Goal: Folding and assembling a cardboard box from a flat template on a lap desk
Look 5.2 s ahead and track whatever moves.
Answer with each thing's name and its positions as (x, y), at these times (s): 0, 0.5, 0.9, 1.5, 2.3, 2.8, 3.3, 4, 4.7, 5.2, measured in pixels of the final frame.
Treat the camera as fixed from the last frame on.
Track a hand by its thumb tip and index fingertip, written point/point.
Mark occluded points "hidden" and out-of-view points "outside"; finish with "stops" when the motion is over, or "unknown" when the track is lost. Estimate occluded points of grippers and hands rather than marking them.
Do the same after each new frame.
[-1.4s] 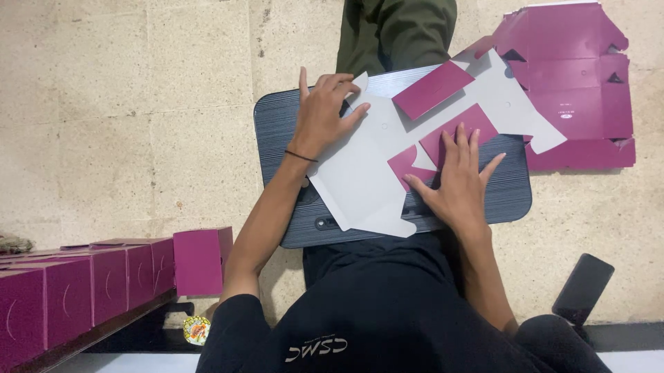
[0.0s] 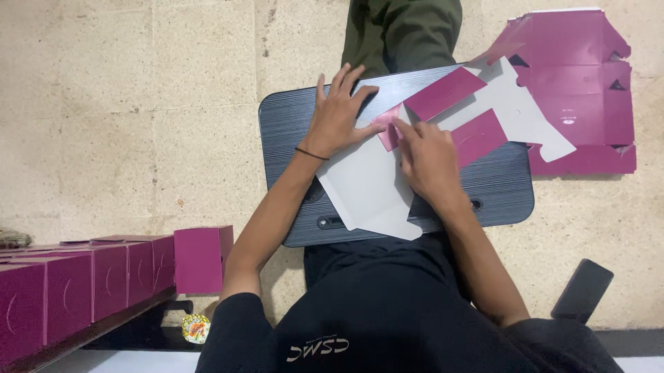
magenta and white cardboard box template: (436, 126) (436, 128) (438, 127) (443, 125) (441, 123) (423, 122) (438, 104) (457, 107) (450, 115) (453, 115)
left hand: (385, 127)/(375, 91) (372, 119)/(365, 74) (372, 119)/(365, 74) (373, 118)/(366, 74) (374, 116)/(364, 74) (373, 95)/(347, 65) (382, 109)/(377, 74) (395, 138)/(395, 127) (391, 123)/(384, 118) (393, 124)/(385, 121)
right hand: (402, 145)/(395, 121) (400, 150)/(377, 117) (398, 148)/(381, 114) (398, 139)/(399, 104) (390, 134)/(403, 104) (427, 168)/(422, 162) (428, 163)/(434, 140) (429, 161)/(433, 144) (391, 176)/(392, 156) (390, 176)/(388, 150)

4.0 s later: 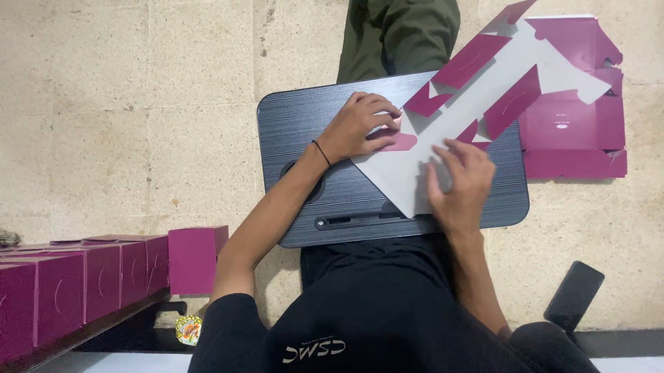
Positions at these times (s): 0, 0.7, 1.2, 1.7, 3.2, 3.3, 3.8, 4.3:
left hand: (395, 141)/(395, 130) (391, 126)/(384, 121) (393, 128)/(385, 124) (381, 143)/(376, 139) (377, 137)/(383, 119) (373, 128)/(381, 115) (366, 115)/(371, 111) (397, 136)/(377, 122)
right hand: (428, 164)/(432, 148) (390, 178)/(391, 159) (389, 179)/(388, 153) (385, 181)/(388, 148) (467, 181)/(464, 171) (469, 183)/(470, 179) (431, 187)/(430, 186) (400, 180)/(398, 169)

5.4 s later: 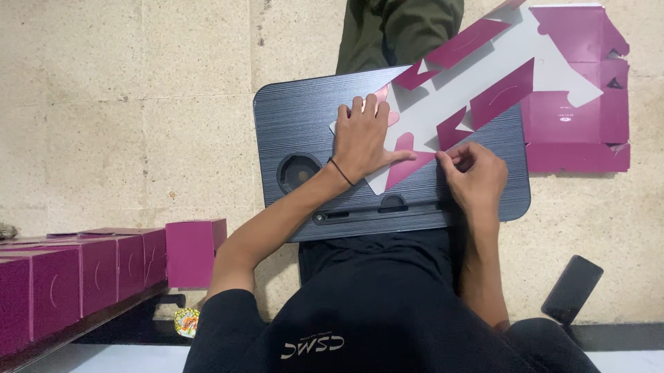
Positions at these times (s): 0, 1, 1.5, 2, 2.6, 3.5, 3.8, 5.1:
left hand: (417, 160)/(381, 118) (420, 154)/(385, 114) (420, 153)/(384, 112) (421, 155)/(384, 114) (419, 155)/(383, 115) (415, 150)/(385, 111) (384, 119)/(376, 112) (357, 119)/(353, 68)
right hand: (438, 155)/(448, 160) (439, 154)/(447, 163) (422, 167)/(431, 175) (413, 173)/(422, 182) (401, 181)/(409, 188) (380, 189)/(390, 193) (368, 190)/(387, 180) (371, 174)/(390, 173)

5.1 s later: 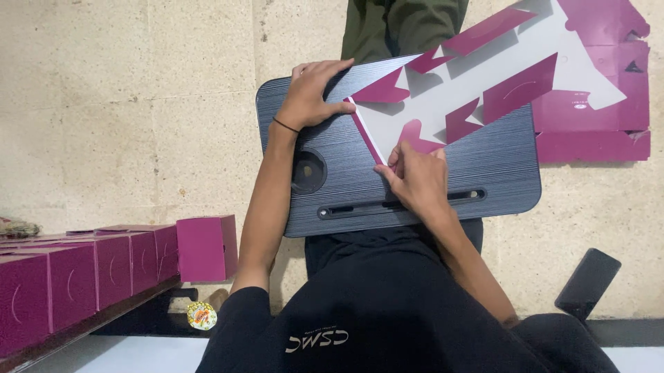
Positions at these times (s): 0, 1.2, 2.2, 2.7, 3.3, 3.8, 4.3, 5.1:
magenta and white cardboard box template: (465, 88) (461, 88) (462, 86) (463, 84) (455, 74) (425, 69) (388, 84) (382, 86)
left hand: (359, 112)/(354, 60) (385, 168)/(389, 73) (355, 103)/(351, 68) (385, 159)/(376, 51) (407, 167)/(424, 86) (342, 139)/(325, 38) (305, 128)/(272, 56) (390, 118)/(391, 111)
right hand: (374, 168)/(393, 166) (376, 169)/(394, 166) (376, 168)/(395, 169) (377, 169)/(396, 169) (385, 188)/(397, 172) (407, 192)/(408, 180) (527, 146)/(525, 115) (465, 126)/(472, 119)

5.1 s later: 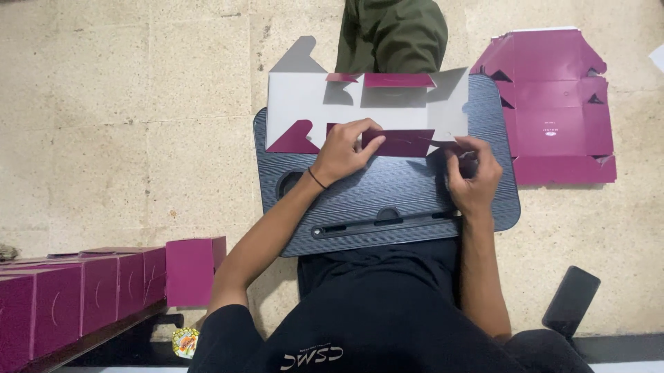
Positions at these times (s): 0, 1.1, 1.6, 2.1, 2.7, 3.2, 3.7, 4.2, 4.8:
magenta and white cardboard box template: (373, 112) (381, 123) (377, 117) (375, 113) (376, 123) (375, 129) (371, 130) (364, 127) (361, 139)
left hand: (382, 141)/(382, 135) (390, 151)/(395, 144) (384, 143)/(385, 136) (380, 138)/(383, 132) (403, 180)/(389, 174) (408, 166)/(405, 96) (404, 180)/(417, 93) (390, 166)/(415, 95) (413, 147)/(421, 111)
right hand: (450, 149)/(456, 142) (441, 152)/(463, 162) (456, 150)/(469, 152) (457, 152)/(469, 155) (463, 165)/(475, 161) (464, 168)/(467, 165) (455, 174)/(464, 170) (407, 188)/(418, 148) (398, 208)/(401, 176)

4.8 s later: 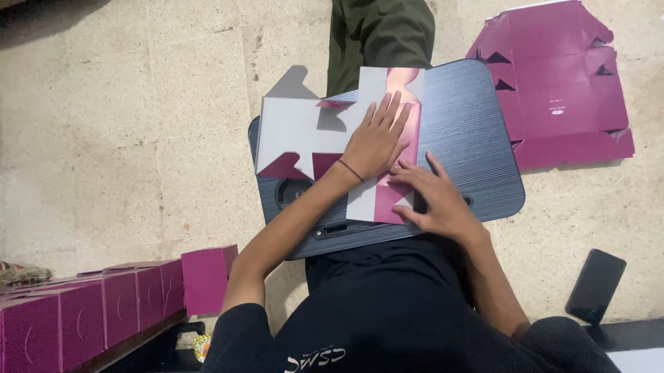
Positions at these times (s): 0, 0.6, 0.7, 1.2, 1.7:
magenta and white cardboard box template: (351, 140) (336, 144) stops
left hand: (405, 142)/(409, 106) (394, 135)/(395, 100) stops
right hand: (393, 206)/(392, 173) (412, 88)/(417, 81) (412, 92)/(419, 86) (405, 105)/(413, 99) (409, 99)/(417, 96)

